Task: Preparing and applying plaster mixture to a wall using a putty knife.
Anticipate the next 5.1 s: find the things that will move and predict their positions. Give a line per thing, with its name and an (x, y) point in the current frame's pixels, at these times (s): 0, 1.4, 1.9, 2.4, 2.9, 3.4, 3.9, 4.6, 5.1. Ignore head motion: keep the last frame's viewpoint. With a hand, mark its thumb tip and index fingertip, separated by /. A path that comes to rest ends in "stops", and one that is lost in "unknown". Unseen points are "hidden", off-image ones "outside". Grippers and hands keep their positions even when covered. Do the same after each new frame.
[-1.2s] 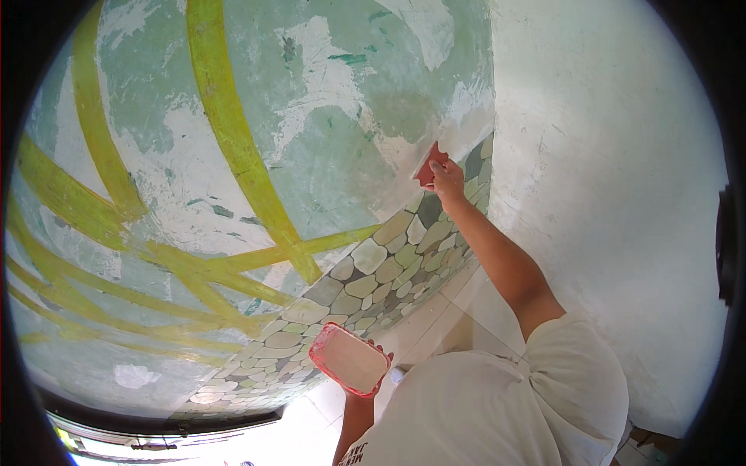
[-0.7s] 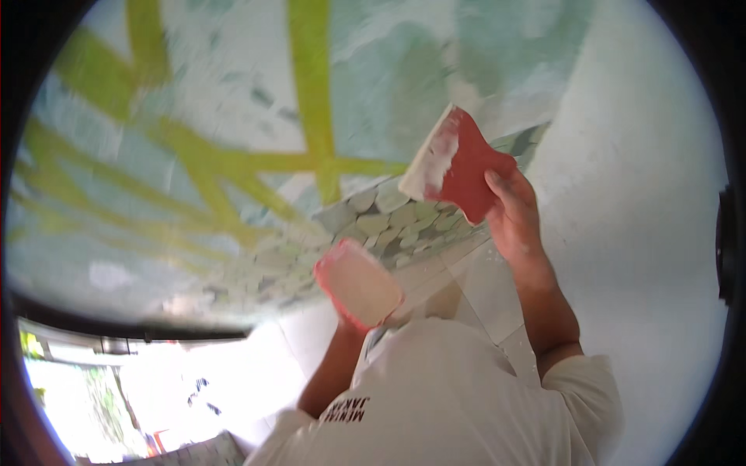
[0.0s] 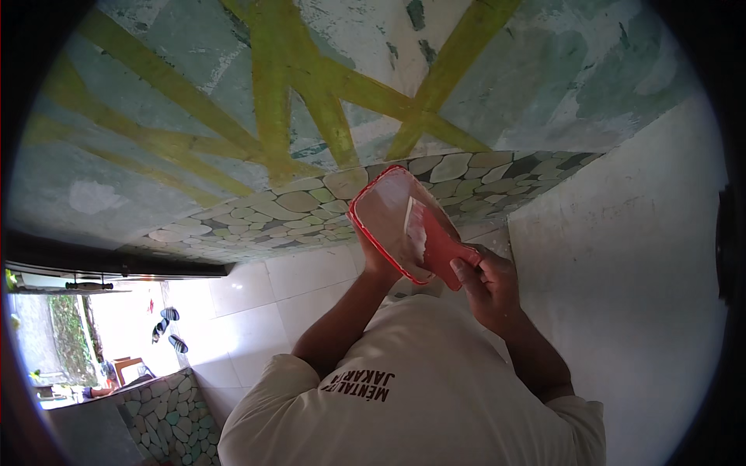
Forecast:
red plastic putty knife: (435, 242) (514, 179) (512, 165) (443, 151) (505, 182) (501, 169) (494, 164) (502, 166) (512, 163)
red rectangular plaster tub: (396, 221) (313, 228) (319, 229) (315, 229) stops
left hand: (366, 217)/(387, 195) (298, 220)/(329, 205) (308, 218)/(339, 205) (307, 217)/(339, 208) (299, 218)/(330, 209) stops
right hand: (457, 262)/(453, 252) (519, 186)/(522, 180) (506, 169)/(514, 166) (427, 163)/(444, 155) (508, 185)/(510, 182) (511, 172)/(509, 170) (505, 168)/(504, 166) (511, 169)/(510, 165) (522, 163)/(520, 159)

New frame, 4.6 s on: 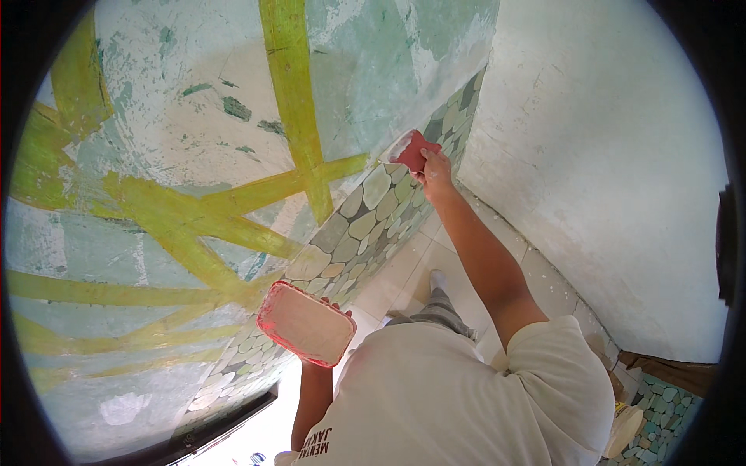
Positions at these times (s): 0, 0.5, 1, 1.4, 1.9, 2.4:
red plastic putty knife: (413, 153) (417, 143) (410, 132) (407, 127) (414, 165) (406, 165)
right hand: (421, 148)/(418, 146) (425, 137)/(421, 135) (422, 132)/(418, 127) (415, 123)/(411, 120) (421, 162)/(418, 158) (414, 163)/(410, 157)

